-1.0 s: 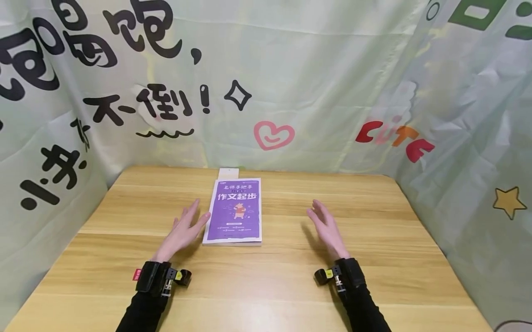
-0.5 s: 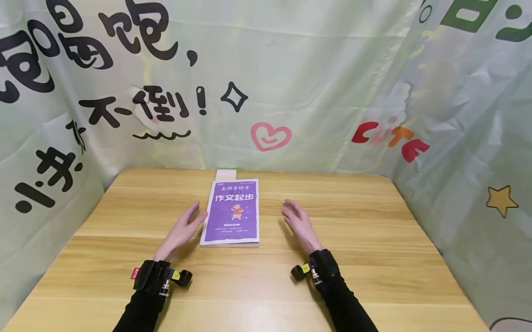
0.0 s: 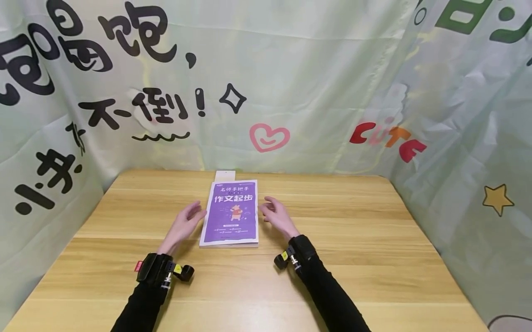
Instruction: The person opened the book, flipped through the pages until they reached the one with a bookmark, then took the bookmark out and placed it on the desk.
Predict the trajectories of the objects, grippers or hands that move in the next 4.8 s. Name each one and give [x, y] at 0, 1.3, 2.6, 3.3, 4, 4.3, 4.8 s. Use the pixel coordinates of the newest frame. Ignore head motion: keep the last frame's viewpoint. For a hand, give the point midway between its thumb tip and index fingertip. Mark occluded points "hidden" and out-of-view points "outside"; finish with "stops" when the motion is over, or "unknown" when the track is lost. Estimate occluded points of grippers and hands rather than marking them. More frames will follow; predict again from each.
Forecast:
purple paperback book: [231, 213] [231, 215] [260, 233] [269, 242] stops
left hand: [205, 207] [216, 215] [242, 235] [251, 246] [251, 245] [256, 256] [262, 271]
right hand: [266, 203] [257, 210] [287, 224] [297, 233] [298, 233] [295, 246] [288, 268]

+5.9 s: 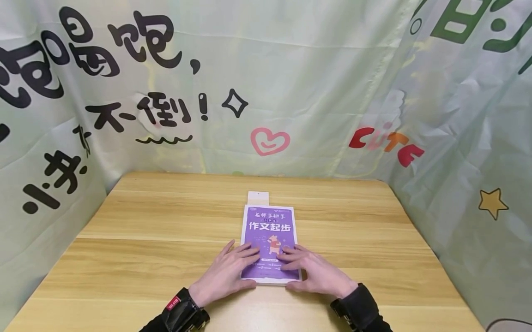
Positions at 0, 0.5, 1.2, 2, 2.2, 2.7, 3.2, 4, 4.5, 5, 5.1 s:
purple paperback book: [270, 244] [270, 244] [270, 243] [268, 241] [267, 241] [267, 242] [267, 243] [255, 240] [249, 240] stops
left hand: [262, 272] [262, 273] [264, 273] [264, 264] [263, 258] [258, 255] [248, 249] [232, 249] [226, 251] [234, 256] [235, 257]
right hand: [287, 280] [288, 280] [289, 266] [291, 243] [289, 239] [273, 238] [259, 241] [253, 251] [264, 263] [274, 267] [276, 270]

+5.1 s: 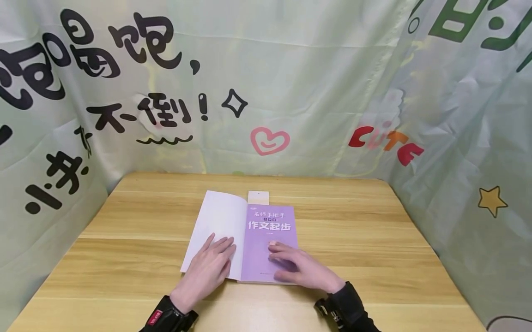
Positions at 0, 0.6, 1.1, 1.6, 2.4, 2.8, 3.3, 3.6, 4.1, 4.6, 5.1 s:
left hand: [236, 256] [247, 259] [248, 262] unknown

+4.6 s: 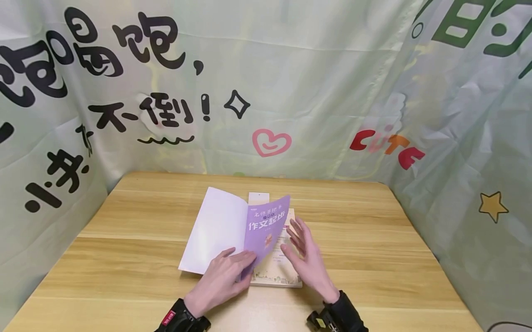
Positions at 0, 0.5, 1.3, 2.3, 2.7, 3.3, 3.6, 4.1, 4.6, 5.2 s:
left hand: [258, 267] [256, 263] [240, 239] [212, 232] [207, 236] [222, 247] [236, 251] [254, 265] [258, 275] [258, 276]
right hand: [293, 233] [281, 230] [264, 235] [249, 251] [245, 258] [242, 265] [253, 261] [279, 276] [283, 281] [285, 281]

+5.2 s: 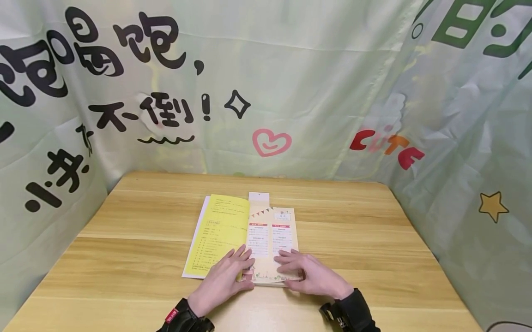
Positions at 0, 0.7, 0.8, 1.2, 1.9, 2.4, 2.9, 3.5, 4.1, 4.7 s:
right hand: [285, 280] [288, 276] [288, 274] [289, 267] [291, 256] [288, 250] [286, 242] [275, 235] [264, 235] [254, 241]

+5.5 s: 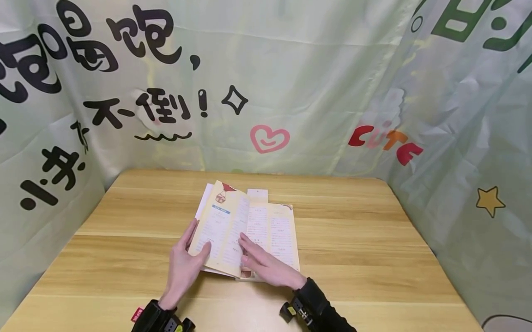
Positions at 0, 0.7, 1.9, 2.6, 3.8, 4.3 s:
left hand: [206, 233] [227, 245] [261, 271] [262, 272] [261, 272] [260, 267]
right hand: [244, 250] [245, 251] [282, 274] [281, 274] [283, 262] [289, 245]

